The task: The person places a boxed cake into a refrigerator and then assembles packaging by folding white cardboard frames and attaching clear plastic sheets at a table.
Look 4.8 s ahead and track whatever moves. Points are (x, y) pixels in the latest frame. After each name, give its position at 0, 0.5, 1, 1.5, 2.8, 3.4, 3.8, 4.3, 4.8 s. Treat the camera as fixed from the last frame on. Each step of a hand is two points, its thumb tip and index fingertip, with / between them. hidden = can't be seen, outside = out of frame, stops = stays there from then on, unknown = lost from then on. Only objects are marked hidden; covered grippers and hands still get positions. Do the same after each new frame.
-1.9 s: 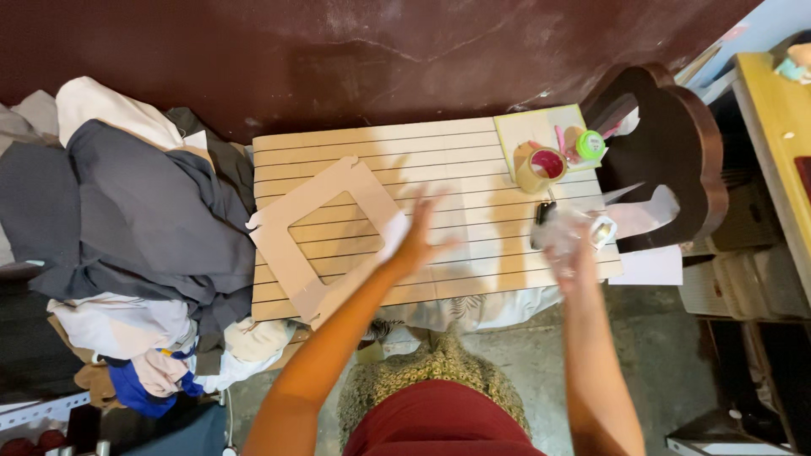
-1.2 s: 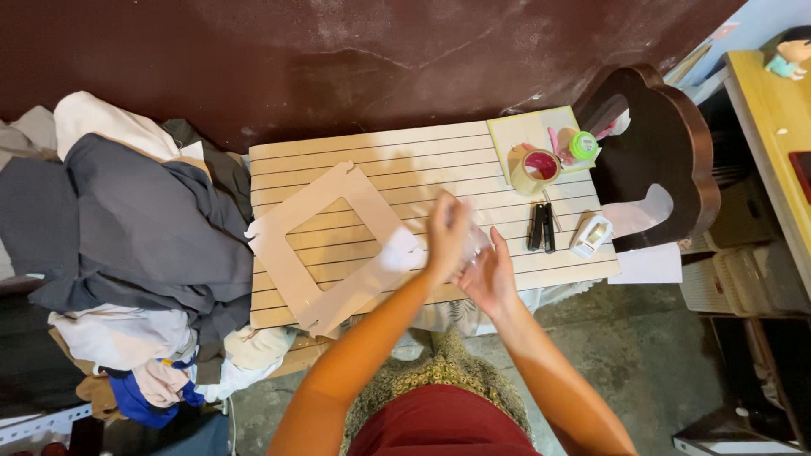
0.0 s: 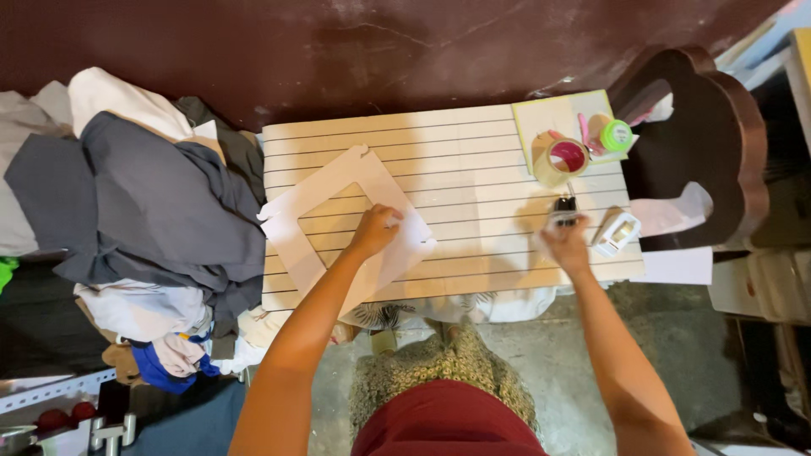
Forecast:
crumpled clear plastic film: (560, 225) (595, 209) (582, 211) stops
clear plastic folding box sheet: (431, 228) (431, 228) (431, 228) (425, 229) (430, 211) (436, 246) (443, 234) (447, 228) (458, 174)
left hand: (396, 227)/(399, 218) (394, 216)/(390, 196) (400, 212)/(393, 165) (400, 210)/(394, 164) (423, 177)/(444, 172) (453, 241)/(468, 237) (451, 218)/(452, 214) (433, 208)/(443, 206) (402, 143)/(417, 153)
right hand: (544, 230)/(577, 215) (575, 225)/(606, 200) (552, 259)/(562, 246) (533, 261)/(537, 250) (458, 227)/(471, 192) (461, 246)/(464, 221) (482, 234)/(483, 222) (496, 208)/(487, 201) (507, 219)/(495, 189)

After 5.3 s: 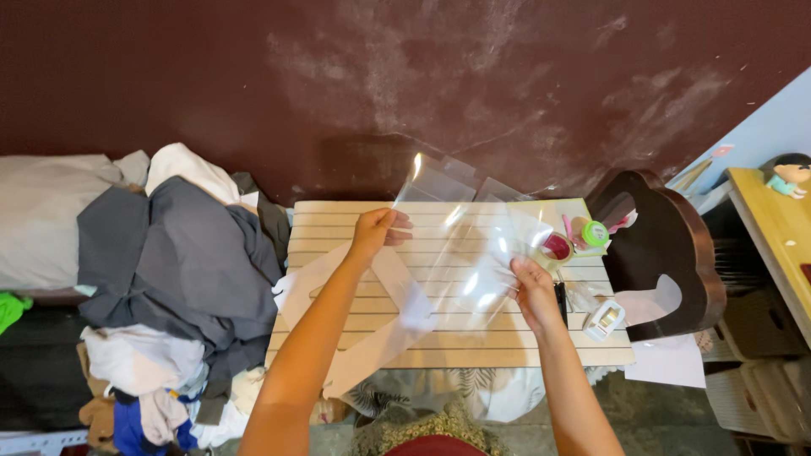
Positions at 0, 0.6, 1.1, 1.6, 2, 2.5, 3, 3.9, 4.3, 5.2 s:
clear plastic folding box sheet: (464, 251) (453, 246) (465, 252) (467, 268) (465, 273) (472, 283) (463, 296) (456, 305) (448, 324) (461, 326)
left hand: (393, 212)/(405, 220) (391, 217)/(404, 222) (396, 221)/(409, 227) (425, 237)/(419, 223) (430, 242)/(424, 226) (453, 233)/(453, 236) (474, 245)/(472, 242) (424, 236)/(426, 237) (420, 262)/(417, 256) (454, 274)/(443, 276)
right hand: (517, 263)/(508, 259) (496, 277)/(485, 266) (506, 288)/(500, 281) (507, 293)/(505, 281) (506, 299)/(504, 288) (496, 299)/(521, 268) (500, 258)/(503, 247) (513, 246)/(509, 254) (489, 273)/(489, 280) (474, 318)/(481, 268)

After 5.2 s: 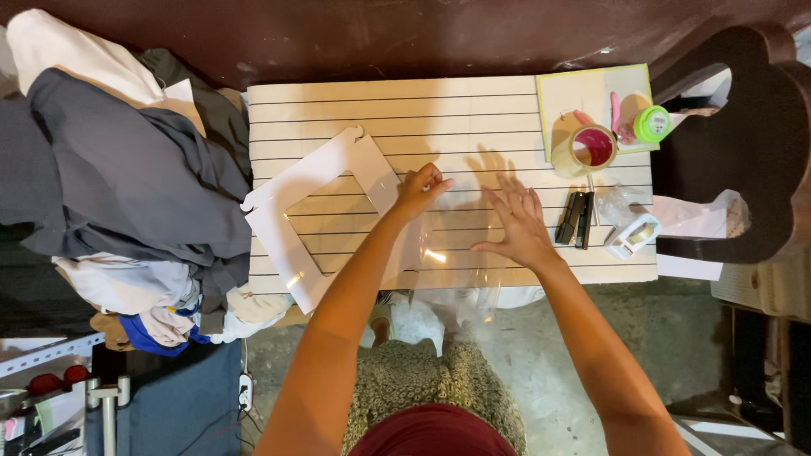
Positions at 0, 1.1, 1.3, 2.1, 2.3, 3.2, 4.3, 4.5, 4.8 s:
clear plastic folding box sheet: (456, 253) (448, 262) (449, 258) (453, 260) (451, 256) (467, 238) (477, 242) (471, 245) (478, 240)
left hand: (452, 183)/(438, 184) (450, 236)/(452, 215) (445, 217)/(446, 216) (466, 217)/(471, 215) (503, 231)/(482, 212) (446, 186)/(444, 167) (501, 203)/(484, 191) (527, 212)/(508, 203) (509, 182)/(507, 185)
right hand: (472, 249)/(487, 187) (476, 232)/(482, 222) (481, 229)/(486, 224) (506, 212)/(514, 192) (528, 223)/(524, 209) (499, 215)/(515, 192) (529, 213)/(528, 202) (530, 227)/(515, 216) (575, 238)/(568, 223)

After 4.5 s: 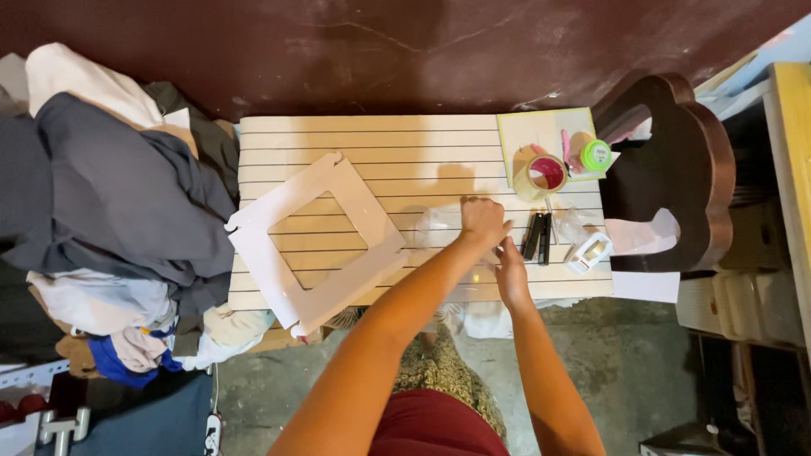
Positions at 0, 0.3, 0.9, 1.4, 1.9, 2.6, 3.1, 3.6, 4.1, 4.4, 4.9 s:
clear plastic folding box sheet: (459, 260) (464, 252) (441, 244) (436, 247) (438, 235) (445, 244) (444, 249) (442, 248) (439, 255) (438, 259) (448, 258)
left hand: (507, 225)/(489, 219) (487, 197)/(486, 200) (416, 192)/(407, 176) (438, 195)/(448, 185) (419, 174)/(413, 156) (431, 196)/(432, 167) (435, 199)/(435, 198) (417, 187)/(419, 177) (413, 292)/(410, 275) (417, 256)/(420, 243) (446, 225)/(442, 227)
right hand: (511, 239)/(497, 231) (551, 245)/(545, 234) (483, 232)/(502, 211) (453, 202)/(458, 192) (476, 200)/(472, 200) (485, 207)/(497, 183) (467, 211)/(466, 209) (476, 198)/(467, 202) (451, 207)/(445, 212) (455, 216)/(454, 214) (450, 220)/(457, 218)

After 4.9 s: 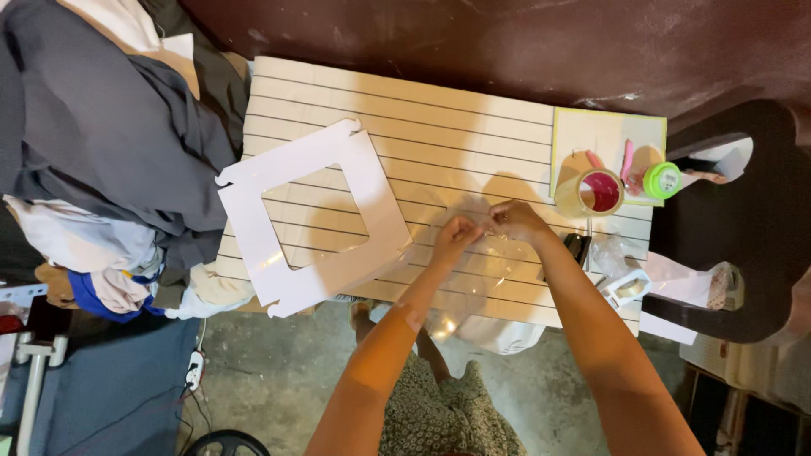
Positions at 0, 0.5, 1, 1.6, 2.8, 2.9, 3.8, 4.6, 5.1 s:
clear plastic folding box sheet: (471, 269) (456, 268) (429, 271) (512, 222) (512, 272) (512, 272) (512, 272) (542, 303) (537, 299)
left hand: (478, 232)/(474, 232) (449, 245)/(454, 228) (361, 290)/(343, 266) (425, 239)/(432, 196) outside outside (453, 413)/(473, 393) (526, 349)/(514, 299) (515, 337)/(499, 323)
right hand: (485, 227)/(492, 225) (497, 218)/(498, 221) (517, 284)/(512, 269) (614, 263)/(608, 215) outside outside outside (595, 401)/(616, 388) (576, 361)/(591, 347)

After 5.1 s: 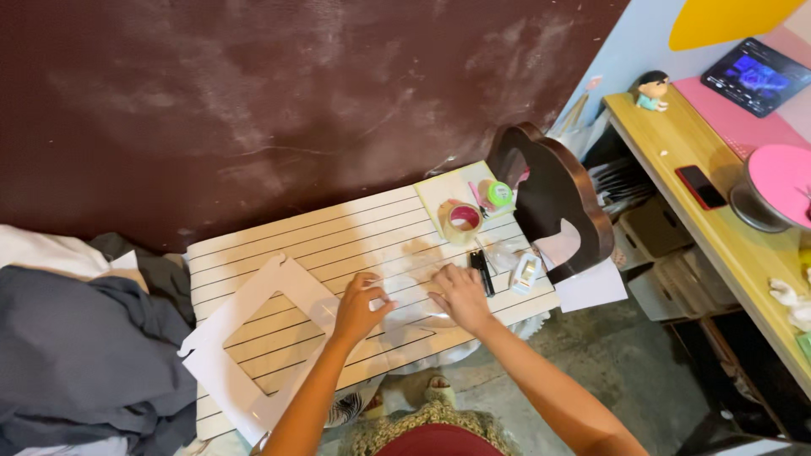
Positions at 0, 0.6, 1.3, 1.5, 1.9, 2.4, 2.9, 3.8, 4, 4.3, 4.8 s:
clear plastic folding box sheet: (412, 285) (426, 288) (418, 294) (420, 296) (423, 291) (422, 287) (423, 292) (424, 297) (422, 295) (424, 295) (421, 286)
left hand: (396, 305)/(384, 303) (419, 324)/(420, 296) (377, 283)/(357, 264) (400, 288)/(372, 270) (403, 284)/(379, 266) (390, 266)/(381, 259) (392, 298)/(387, 301) (401, 272)/(401, 259) (404, 262)/(402, 262) (404, 263)/(402, 265) (412, 304)/(377, 262)
right hand: (433, 295)/(435, 284) (443, 319)/(433, 294) (461, 282)/(466, 269) (447, 286)/(459, 296) (445, 282)/(453, 295) (443, 260)/(447, 267) (449, 302)/(461, 315) (433, 271)/(430, 256) (429, 268)/(425, 259) (426, 263)/(426, 261) (428, 301)/(448, 249)

